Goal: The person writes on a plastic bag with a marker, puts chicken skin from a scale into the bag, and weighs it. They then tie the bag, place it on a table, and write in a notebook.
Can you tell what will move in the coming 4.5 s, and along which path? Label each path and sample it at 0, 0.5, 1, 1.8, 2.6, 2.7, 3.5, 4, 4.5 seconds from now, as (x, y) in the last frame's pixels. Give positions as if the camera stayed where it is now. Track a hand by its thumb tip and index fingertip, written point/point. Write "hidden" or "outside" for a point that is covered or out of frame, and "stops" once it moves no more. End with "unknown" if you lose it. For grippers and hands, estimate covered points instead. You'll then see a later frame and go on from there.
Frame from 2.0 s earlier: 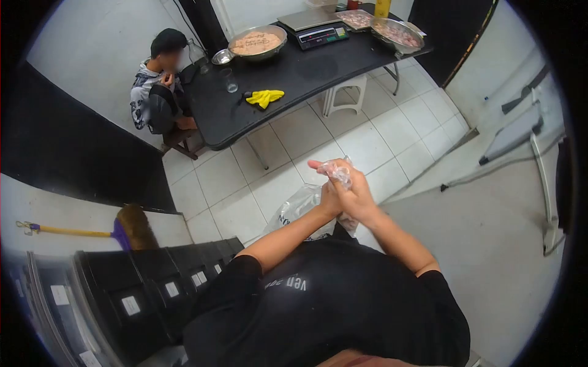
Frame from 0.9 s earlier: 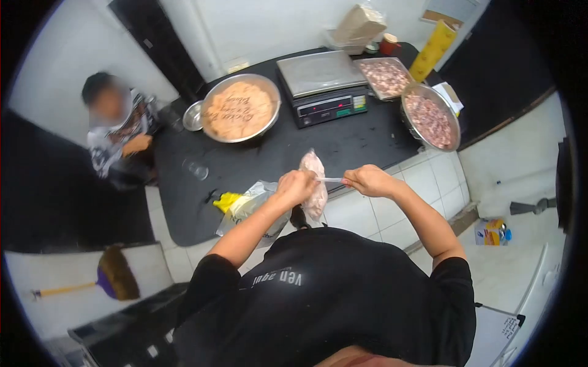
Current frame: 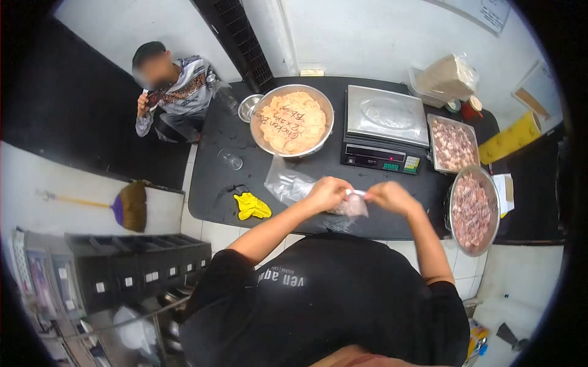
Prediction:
small bag of chicken skin: (350, 205) (364, 211) (366, 211) (382, 115) (396, 118) stops
clear plastic bag with marker writing: (292, 186) (316, 202) (316, 202) (340, 205) (341, 197) (343, 195) (348, 188) (346, 192) (340, 199)
left hand: (349, 188)/(351, 187) (363, 199)/(367, 194) (377, 202)/(381, 192) (328, 160)/(327, 160) (321, 175)/(320, 172) (316, 166)/(316, 164) (334, 171)/(334, 174) (317, 171)/(321, 175) (319, 181)/(322, 177)
right hand: (368, 196)/(370, 196) (374, 191)/(377, 201) (360, 211)/(361, 194) (386, 111)/(383, 97) (363, 181)/(360, 186) (369, 175)/(365, 182) (383, 166)/(396, 153) (380, 181)/(381, 183) (361, 200)/(359, 192)

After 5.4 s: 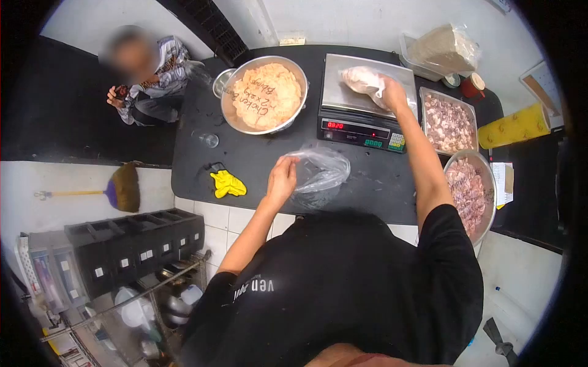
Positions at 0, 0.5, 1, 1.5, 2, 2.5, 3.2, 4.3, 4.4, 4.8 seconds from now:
small bag of chicken skin: (366, 83) (322, 149) (331, 180) (347, 176) (343, 177) hidden hidden (382, 180) (357, 179) (337, 171)
clear plastic bag with marker writing: (319, 175) (316, 183) (336, 173) (354, 168) (345, 173) (335, 157) (355, 154) (378, 180) (354, 178) (335, 171)
left hand: (294, 165)/(296, 159) (316, 160)/(313, 135) (315, 179)/(316, 145) (329, 158)/(329, 135) (352, 159)/(358, 150) (356, 186)/(350, 150) (349, 174)/(349, 165) (355, 182)/(361, 181) (345, 177)/(350, 174) (330, 182)/(333, 174)
right hand: (380, 86)/(379, 74) (332, 160)/(339, 135) (351, 190)/(351, 188) (373, 190)/(385, 184) (338, 165)/(352, 135) (314, 147)/(324, 152) (304, 173)/(310, 147) (376, 181)/(362, 177) (351, 153)/(344, 152) (334, 202)/(341, 201)

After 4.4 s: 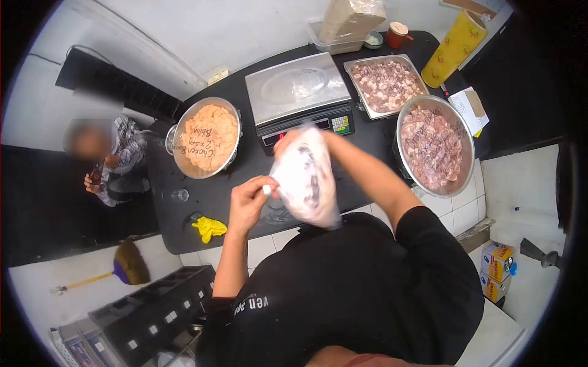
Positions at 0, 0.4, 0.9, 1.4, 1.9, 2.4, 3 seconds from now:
small bag of chicken skin: (305, 178) (293, 177) (318, 197) (303, 196) (309, 185) stops
clear plastic bag with marker writing: (305, 178) (293, 179) (318, 197) (304, 196) (309, 184) stops
spiral notebook: (469, 109) (469, 109) (469, 109) (469, 109) (469, 109) (470, 110) (454, 113)
left hand: (273, 184)/(277, 180) (285, 191)/(285, 183) (313, 199)/(319, 193) (317, 195)/(327, 188) (425, 164)/(424, 145) (489, 124)/(479, 123) (462, 112)/(456, 116)
right hand: (283, 159)/(279, 160) (293, 208)/(301, 204) (326, 191)/(330, 189) (324, 196)/(324, 185) (462, 226)/(459, 223) (507, 174)/(502, 175) (489, 109)/(488, 109)

